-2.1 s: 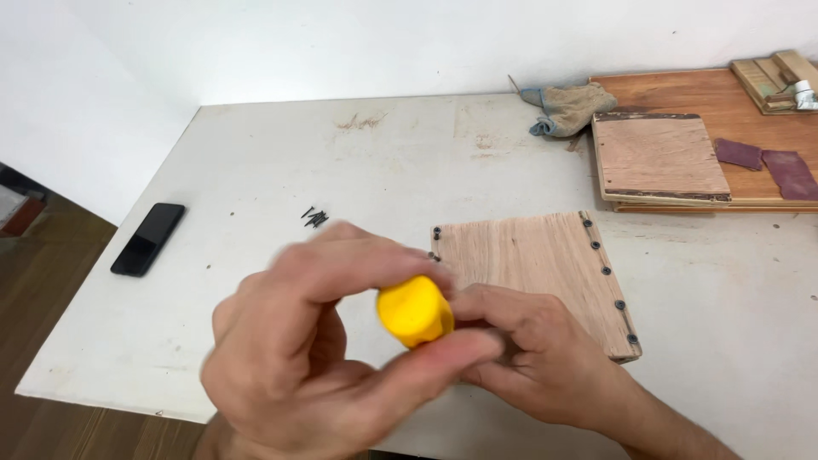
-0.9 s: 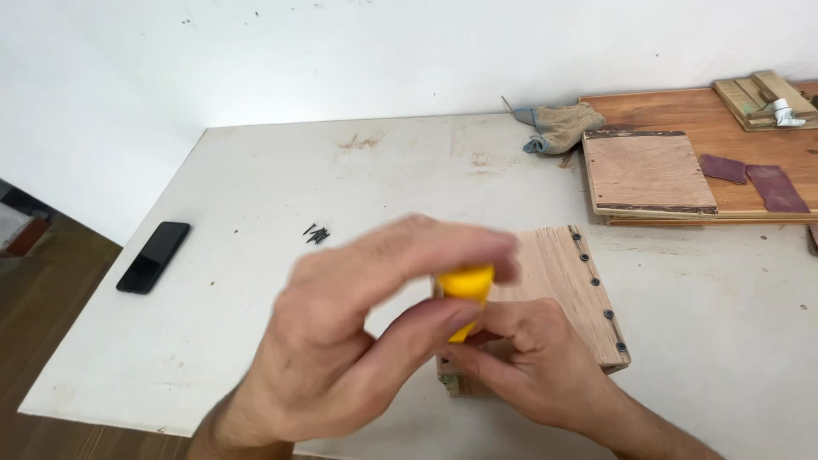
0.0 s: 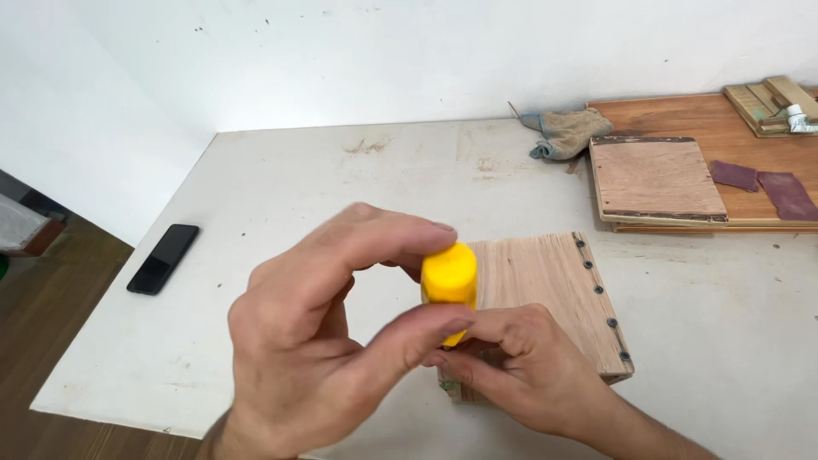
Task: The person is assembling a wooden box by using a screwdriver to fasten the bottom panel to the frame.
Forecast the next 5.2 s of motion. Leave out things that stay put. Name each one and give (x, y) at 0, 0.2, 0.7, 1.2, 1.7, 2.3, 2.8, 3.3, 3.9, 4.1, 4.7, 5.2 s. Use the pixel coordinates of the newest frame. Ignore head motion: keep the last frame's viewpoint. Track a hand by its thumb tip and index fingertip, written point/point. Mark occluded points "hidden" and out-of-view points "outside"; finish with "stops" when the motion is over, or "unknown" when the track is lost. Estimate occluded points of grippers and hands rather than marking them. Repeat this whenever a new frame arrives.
yellow-handled screwdriver: (450, 289) (458, 276) (473, 287) (429, 300) (429, 313) (611, 291) (720, 260) (706, 253) (726, 288) (797, 290) (760, 321) (803, 295)
left hand: (460, 292)/(444, 228) (470, 298)/(441, 228) (484, 333)/(468, 210) (436, 341)/(463, 235) (455, 349)/(432, 270) (640, 334)/(617, 213) (728, 278)/(721, 192) (720, 274)/(704, 189) (796, 327)/(726, 241) outside outside/(793, 268) outside
right hand: (440, 358)/(429, 350) (441, 353)/(442, 351) (452, 360)/(469, 372) (440, 358)/(431, 358) (451, 371)/(430, 349) (586, 348)/(568, 334) (632, 338)/(616, 327) (633, 335)/(620, 324) (643, 346)/(645, 341) (648, 344)/(638, 335) (638, 347)/(645, 338) (657, 347)/(649, 335)

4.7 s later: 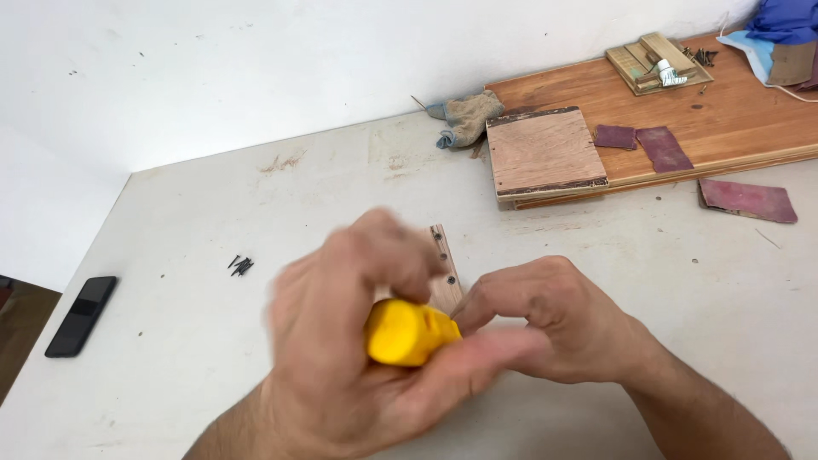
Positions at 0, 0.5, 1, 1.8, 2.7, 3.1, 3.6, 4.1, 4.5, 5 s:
yellow-handled screwdriver: (412, 333) (423, 308) (391, 244) (410, 244) (424, 221) (428, 221) (441, 236) (439, 233) (439, 269) (418, 232)
left hand: (514, 354)/(440, 277) (469, 341)/(473, 251) (408, 233)/(395, 196) (466, 248)/(439, 200) (450, 229)/(451, 194) (468, 201)/(406, 211) (490, 243)/(392, 249) (456, 232)/(433, 205) (479, 187)/(389, 238) (502, 240)/(384, 236)
right hand: (458, 343)/(463, 333) (465, 341)/(463, 331) (453, 313)/(443, 292) (445, 306)/(454, 299) (446, 310)/(444, 305) (444, 308)/(436, 307) (449, 311)/(449, 307) (451, 311)/(446, 312) stops

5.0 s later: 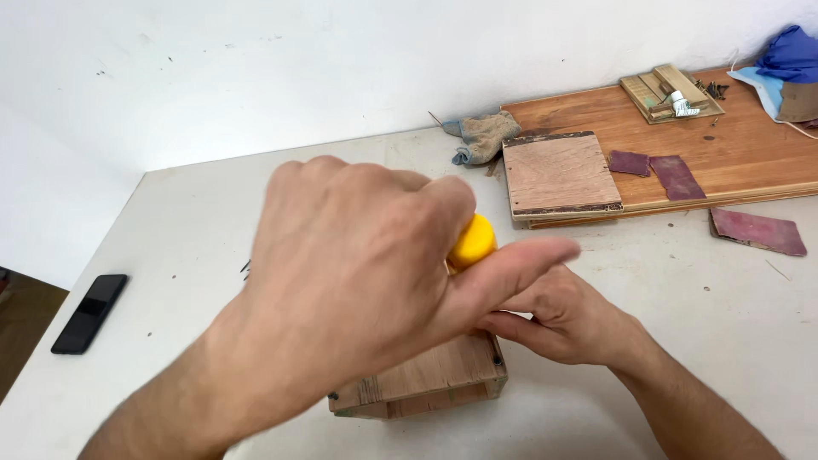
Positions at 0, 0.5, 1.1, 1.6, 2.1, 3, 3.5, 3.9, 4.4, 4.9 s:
yellow-handled screwdriver: (472, 245) (468, 243) (503, 267) (487, 276) (516, 310) (474, 309) (475, 275) (476, 248) (517, 235) (507, 243)
left hand: (554, 257)/(437, 247) (540, 228)/(399, 272) (566, 253)/(446, 248) (533, 213)/(397, 251) (541, 247)/(446, 252) (497, 268)/(378, 277) (487, 321)/(427, 285) (574, 303)/(570, 266) (550, 253)/(514, 178) (520, 236)/(540, 161)
right hand: (481, 322)/(467, 321) (480, 324)/(465, 331) (477, 328)/(460, 335) (492, 304)/(481, 274) (493, 305)/(471, 305) (469, 294)/(462, 295) (471, 325)/(463, 311) (472, 312)/(481, 300) (510, 351)/(483, 319) (503, 325)/(489, 297)

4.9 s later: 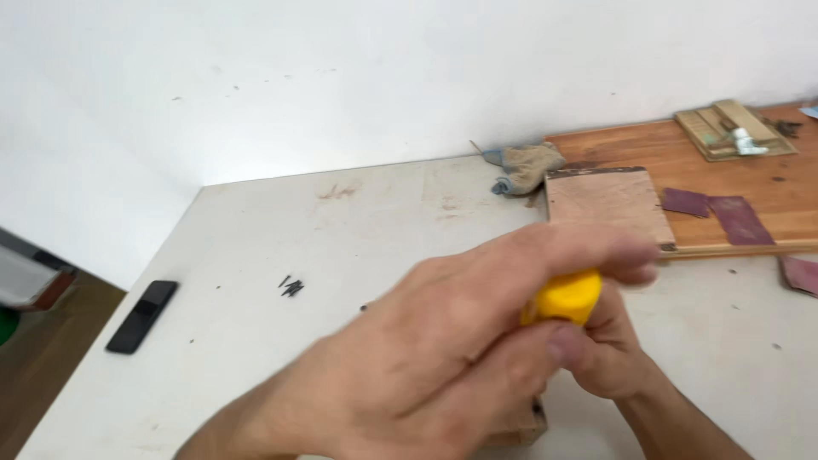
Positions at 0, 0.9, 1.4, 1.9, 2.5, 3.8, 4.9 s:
yellow-handled screwdriver: (564, 300) (482, 262) (490, 233) (488, 227) (516, 224) (511, 226) (520, 232)
left hand: (589, 309)/(614, 230) (531, 260)/(527, 204) (514, 226)/(518, 197) (514, 220)/(518, 191) (531, 207)/(529, 180) (514, 216)/(544, 179) (545, 240)/(566, 201)
right hand: (553, 384)/(534, 346) (537, 340)/(514, 291) (500, 298)/(487, 293) (499, 299)/(486, 298) (495, 294)/(482, 291) (496, 309)/(481, 314) (506, 299)/(493, 316)

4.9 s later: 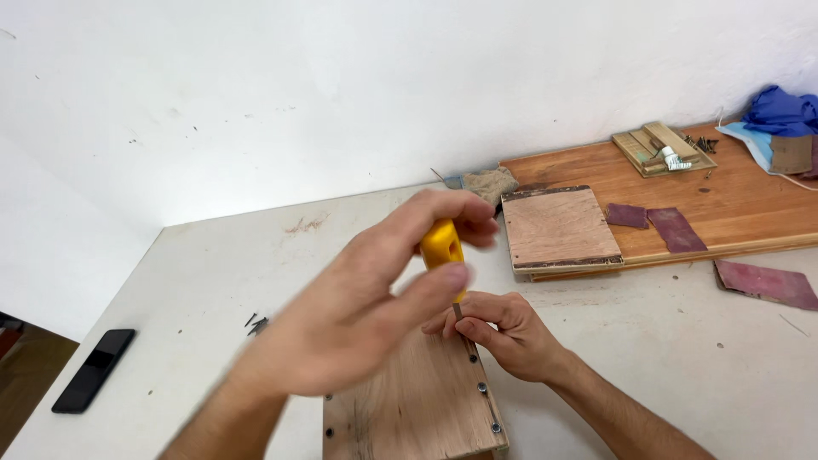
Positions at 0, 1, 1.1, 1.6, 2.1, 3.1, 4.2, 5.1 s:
yellow-handled screwdriver: (446, 258) (427, 254) (448, 255) (438, 256) (436, 268) (436, 262) (406, 246) (418, 244)
left hand: (466, 265)/(487, 227) (478, 237)/(436, 234) (457, 252)/(485, 209) (455, 258)/(470, 212) (443, 261)/(490, 224) (462, 269)/(459, 238) (442, 229)/(427, 229) (414, 220)/(432, 222)
right hand: (462, 321)/(453, 339) (453, 327)/(453, 339) (454, 323)/(449, 337) (453, 326)/(443, 337) (454, 322)/(443, 327) (450, 327)/(439, 332) (445, 313)/(436, 315) (446, 310)/(440, 310)

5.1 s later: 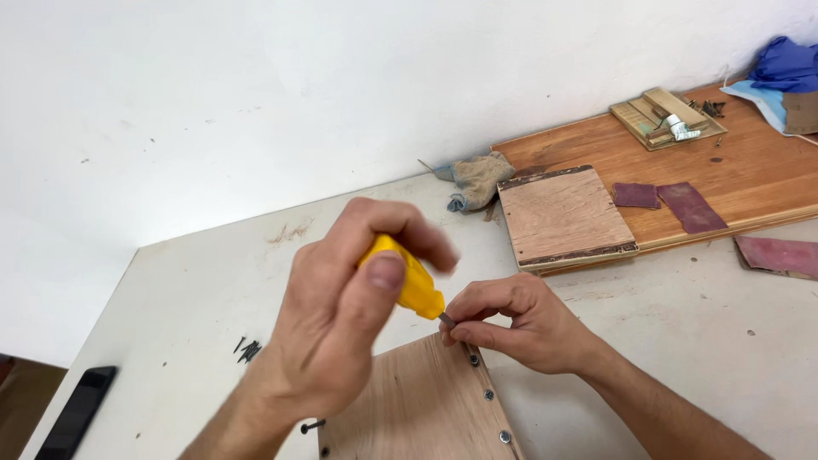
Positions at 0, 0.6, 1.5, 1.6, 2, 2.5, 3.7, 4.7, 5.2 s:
yellow-handled screwdriver: (410, 284) (415, 283) (420, 265) (415, 266) (432, 275) (444, 285) (446, 269) (450, 344) (481, 350)
left hand: (401, 256)/(426, 251) (412, 284)/(444, 251) (422, 238)/(384, 234) (414, 258)/(435, 209) (447, 283)/(445, 225) (472, 305)/(442, 269) (442, 264)/(465, 216) (476, 342)/(466, 299) (471, 360)/(500, 282)
right hand: (451, 334)/(444, 334) (454, 326)/(442, 332) (450, 327)/(441, 328) (452, 324)/(439, 330) (457, 322)/(447, 333) (454, 333)/(446, 344) (459, 324)/(457, 326) (475, 405)/(476, 398) (477, 393)/(477, 385)

